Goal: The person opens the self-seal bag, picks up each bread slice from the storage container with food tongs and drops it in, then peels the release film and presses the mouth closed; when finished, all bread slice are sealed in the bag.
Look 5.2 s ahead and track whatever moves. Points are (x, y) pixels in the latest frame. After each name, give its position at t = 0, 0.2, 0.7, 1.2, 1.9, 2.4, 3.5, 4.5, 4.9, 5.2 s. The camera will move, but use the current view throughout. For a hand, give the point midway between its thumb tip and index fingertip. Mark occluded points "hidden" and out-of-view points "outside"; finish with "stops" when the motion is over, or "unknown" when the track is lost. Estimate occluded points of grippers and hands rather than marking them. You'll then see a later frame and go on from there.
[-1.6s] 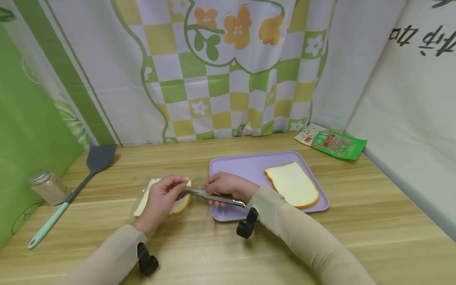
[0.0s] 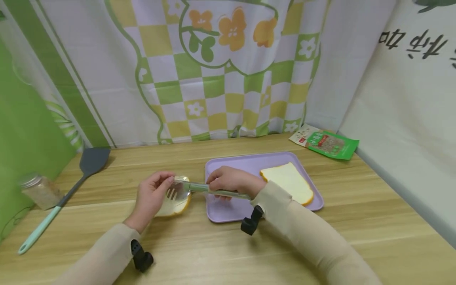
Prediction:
metal food tongs: (207, 189) (204, 189) (216, 186) (244, 174) (290, 170) (318, 172) (323, 181) (326, 178) (330, 169) (327, 163)
white bread slice: (288, 184) (288, 184) (288, 184) (288, 184) (288, 184) (288, 184) (288, 184) (289, 180) (292, 171) (291, 167)
right hand: (213, 188) (209, 188) (221, 184) (248, 174) (294, 168) (323, 167) (325, 178) (328, 175) (332, 166) (332, 160)

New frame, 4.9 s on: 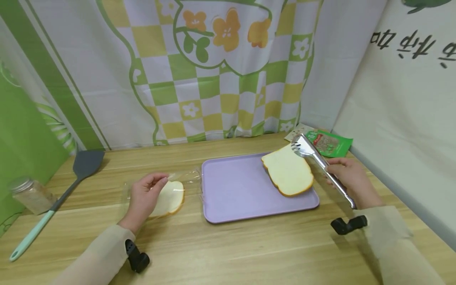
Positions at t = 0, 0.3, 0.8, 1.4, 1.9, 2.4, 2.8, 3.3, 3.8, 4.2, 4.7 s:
metal food tongs: (325, 168) (322, 162) (312, 160) (287, 159) (273, 166) (266, 172) (269, 178) (276, 181) (280, 185) (284, 187) (288, 187)
white bread slice: (288, 170) (286, 166) (278, 163) (263, 177) (257, 181) (256, 183) (255, 187) (256, 186) stops
right hand: (327, 164) (326, 159) (315, 157) (297, 165) (283, 170) (281, 176) (282, 181) (291, 186) (293, 190) (299, 192) (302, 196)

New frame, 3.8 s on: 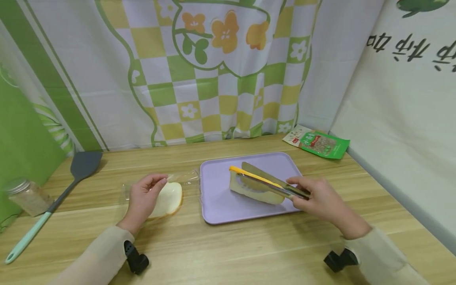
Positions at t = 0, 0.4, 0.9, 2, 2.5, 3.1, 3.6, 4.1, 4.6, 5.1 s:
metal food tongs: (278, 185) (283, 187) (286, 188) (277, 181) (260, 177) (254, 179) (245, 190) (242, 197) (234, 192) (224, 188)
white bread slice: (256, 186) (258, 186) (258, 186) (240, 180) (222, 171) (216, 174) (206, 193) (205, 205) (196, 203) (188, 199)
clear self-seal bag: (163, 196) (163, 195) (163, 196) (162, 196) (161, 197) (161, 197) (159, 199) stops
left hand: (171, 177) (171, 177) (170, 177) (171, 176) (171, 176) (171, 178) (173, 179) (177, 184) stops
right hand: (291, 190) (297, 193) (300, 197) (283, 187) (264, 180) (258, 182) (249, 191) (247, 199) (238, 194) (228, 190)

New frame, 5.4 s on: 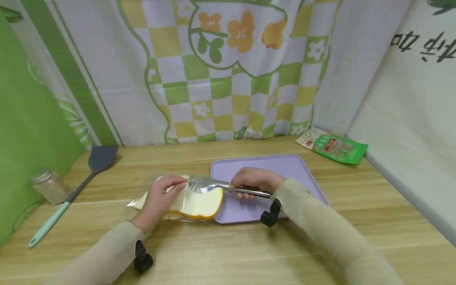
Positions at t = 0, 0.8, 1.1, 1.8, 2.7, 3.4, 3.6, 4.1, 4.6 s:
metal food tongs: (229, 188) (210, 187) (202, 187) (194, 187) (203, 186) (211, 188) (216, 187) (235, 189) (263, 190)
white bread slice: (194, 198) (174, 197) (167, 197) (159, 196) (166, 197) (170, 197) (170, 197) (168, 193) (166, 193)
left hand: (190, 183) (195, 181) (194, 180) (187, 179) (186, 175) (183, 174) (182, 173) (179, 171) (185, 174)
right hand: (234, 190) (216, 189) (209, 189) (199, 189) (212, 189) (221, 191) (226, 191) (246, 193) (274, 195)

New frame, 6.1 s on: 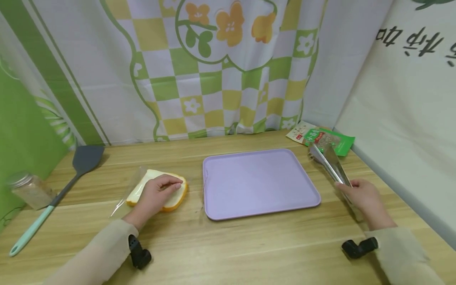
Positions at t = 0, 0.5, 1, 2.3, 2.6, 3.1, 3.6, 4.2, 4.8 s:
left hand: (186, 183) (186, 183) (185, 179) (205, 168) (203, 169) stops

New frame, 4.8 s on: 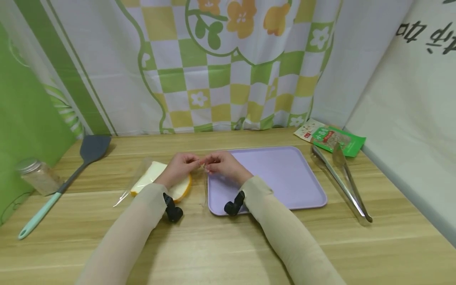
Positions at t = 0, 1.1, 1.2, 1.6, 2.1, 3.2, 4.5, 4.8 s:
white bread slice: (162, 180) (162, 180) (162, 180) (162, 180) (162, 180) (162, 180) (160, 176) (156, 170)
clear self-seal bag: (167, 181) (165, 182) (164, 182) (165, 182) (164, 182) (163, 183) (159, 175) (155, 166)
thin clear release film strip: (206, 182) (207, 181) (211, 184) (217, 189) (226, 207) (246, 225) (244, 222) (244, 222)
left hand: (206, 163) (203, 163) (202, 161) (201, 158) (201, 157) (201, 156) (188, 141) (177, 128)
right hand: (208, 164) (216, 170) (220, 171) (234, 189) (250, 212) (277, 233) (256, 191) (228, 182)

